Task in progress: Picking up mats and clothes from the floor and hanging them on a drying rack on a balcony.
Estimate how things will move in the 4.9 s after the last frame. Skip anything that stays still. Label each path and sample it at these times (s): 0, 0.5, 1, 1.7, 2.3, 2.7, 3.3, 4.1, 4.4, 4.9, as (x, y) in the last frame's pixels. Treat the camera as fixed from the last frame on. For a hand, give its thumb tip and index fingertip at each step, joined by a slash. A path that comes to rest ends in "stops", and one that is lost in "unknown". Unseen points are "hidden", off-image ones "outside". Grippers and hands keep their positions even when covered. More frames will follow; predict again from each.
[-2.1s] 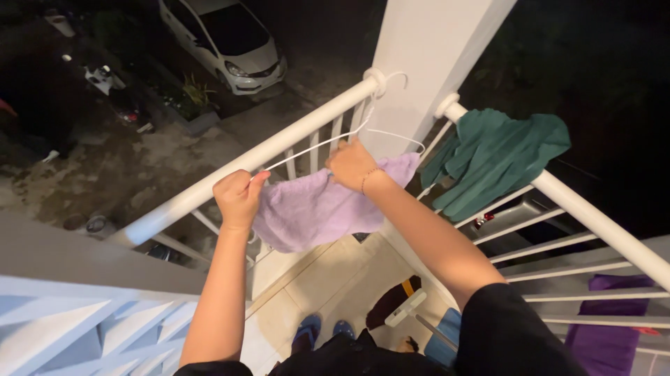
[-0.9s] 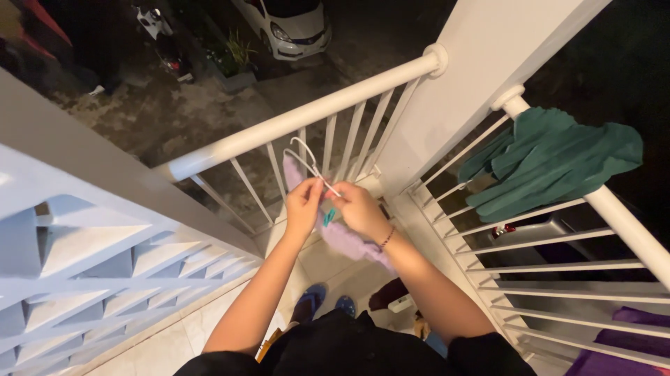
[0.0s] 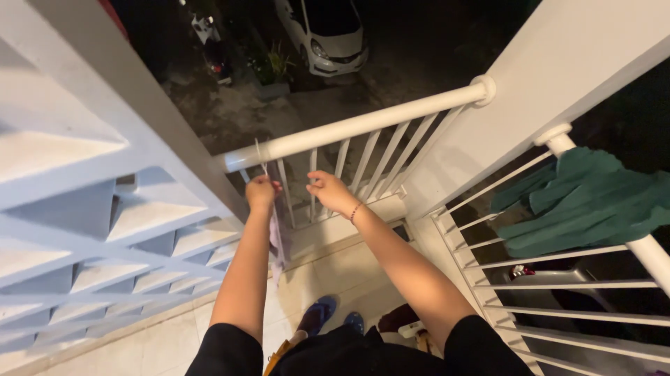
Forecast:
lilac cloth: (276, 232) (294, 201) stops
white wire hanger: (267, 183) (270, 175) (277, 193) stops
dark green garment: (581, 204) (581, 204) (581, 204) (578, 199) (475, 230) (531, 285) outside outside outside (587, 370)
left hand: (267, 175)/(272, 175) (271, 180)/(262, 178) (430, 203)/(428, 201) (457, 221)/(455, 219) (494, 222)/(488, 216) (567, 251)/(581, 267) (626, 334)/(644, 361) (647, 351)/outside outside (632, 326)/(654, 360)
right hand: (307, 187)/(308, 176) (358, 182)/(358, 173) (444, 201)/(445, 193) (573, 211)/(600, 231) (456, 272)/(454, 259) (594, 336)/(597, 332) outside outside outside outside

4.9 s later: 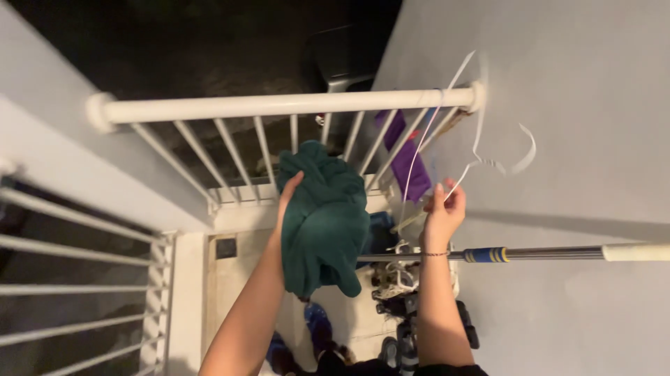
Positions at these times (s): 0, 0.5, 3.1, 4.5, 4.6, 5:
dark green garment: (325, 221) (249, 257) (155, 233) (181, 281) (169, 303) (205, 302)
white wire hanger: (466, 157) (214, 193) (193, 107) (231, 188) (222, 204) (183, 230)
left hand: (299, 171)/(330, 167) (228, 188)/(238, 184) (87, 261)/(51, 252) (80, 238)/(72, 221) (107, 238)/(95, 220) (193, 211)/(175, 195)
right hand: (440, 183)/(442, 179) (257, 211)/(263, 195) outside (255, 191)/(261, 189) (251, 193)/(255, 198) (229, 202)/(219, 191)

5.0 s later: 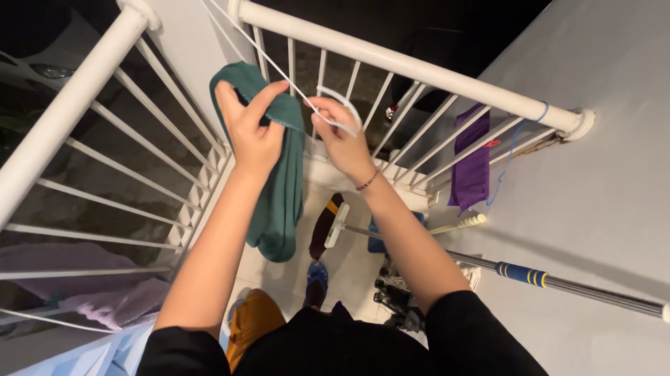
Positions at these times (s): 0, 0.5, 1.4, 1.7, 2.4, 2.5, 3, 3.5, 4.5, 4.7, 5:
dark green garment: (277, 172) (255, 165) (227, 163) (230, 172) (212, 133) (213, 135) (245, 147) (224, 160) (194, 170) (212, 192) (173, 175)
white wire hanger: (298, 92) (297, 119) (306, 81) (268, 68) (239, 28) (220, 27) (212, 68) (203, 54) (228, 59) (202, 41) (152, 33)
left hand: (286, 106)/(282, 83) (238, 80)/(231, 51) (236, 96)/(219, 112) (240, 105)/(227, 110) (199, 51)/(187, 56) (184, 54)/(178, 48) (183, 101)/(170, 103) (164, 104)/(141, 105) (205, 112)/(178, 76) (195, 127)/(166, 72) (139, 97)/(130, 80)
right hand: (313, 118)/(308, 105) (261, 137)/(258, 110) (265, 94)/(275, 108) (235, 91)/(255, 85) (288, 110)/(286, 100) (291, 107)/(293, 94) (372, 35)/(374, 11) (224, 91)/(220, 103) (197, 43)/(181, 56) (185, 48)/(182, 57) (142, 45)/(144, 27)

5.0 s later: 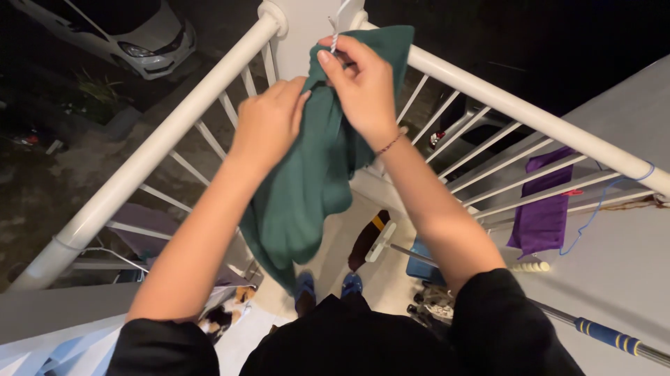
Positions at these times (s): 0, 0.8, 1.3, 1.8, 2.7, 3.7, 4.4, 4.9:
dark green garment: (312, 167) (324, 160) (314, 163) (322, 151) (297, 189) (252, 204) (238, 297) (210, 355)
white wire hanger: (334, 44) (373, 49) (347, 49) (335, 56) (291, 127) hidden (212, 295) outside
left hand: (305, 95)/(304, 80) (267, 96)/(266, 88) (300, 113)/(279, 92) (332, 86)/(325, 85) (288, 140)/(272, 143) (255, 188)/(243, 189) (215, 307)/(202, 314) outside
right hand: (325, 52)/(327, 37) (360, 53)/(367, 54) (335, 58)/(338, 50) (327, 65)/(325, 56) (294, 144)/(302, 133) (275, 85)/(267, 88) (187, 245)/(178, 239) (174, 246)/(170, 242)

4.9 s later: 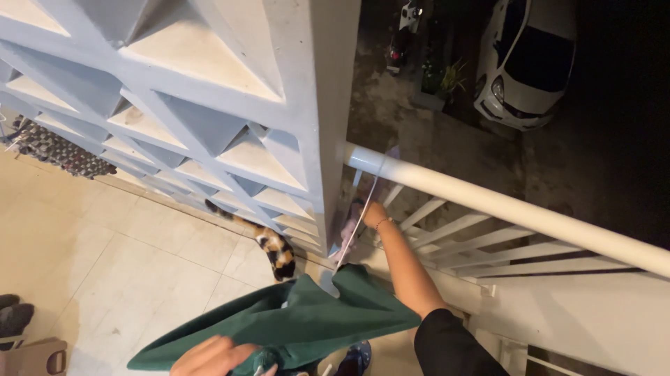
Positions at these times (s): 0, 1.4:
dark green garment: (288, 324) (384, 303)
white wire hanger: (267, 368) (398, 258)
left hand: (269, 363)/(256, 347) (382, 277)/(372, 264)
right hand: (356, 206)/(359, 200) (487, 248)/(491, 233)

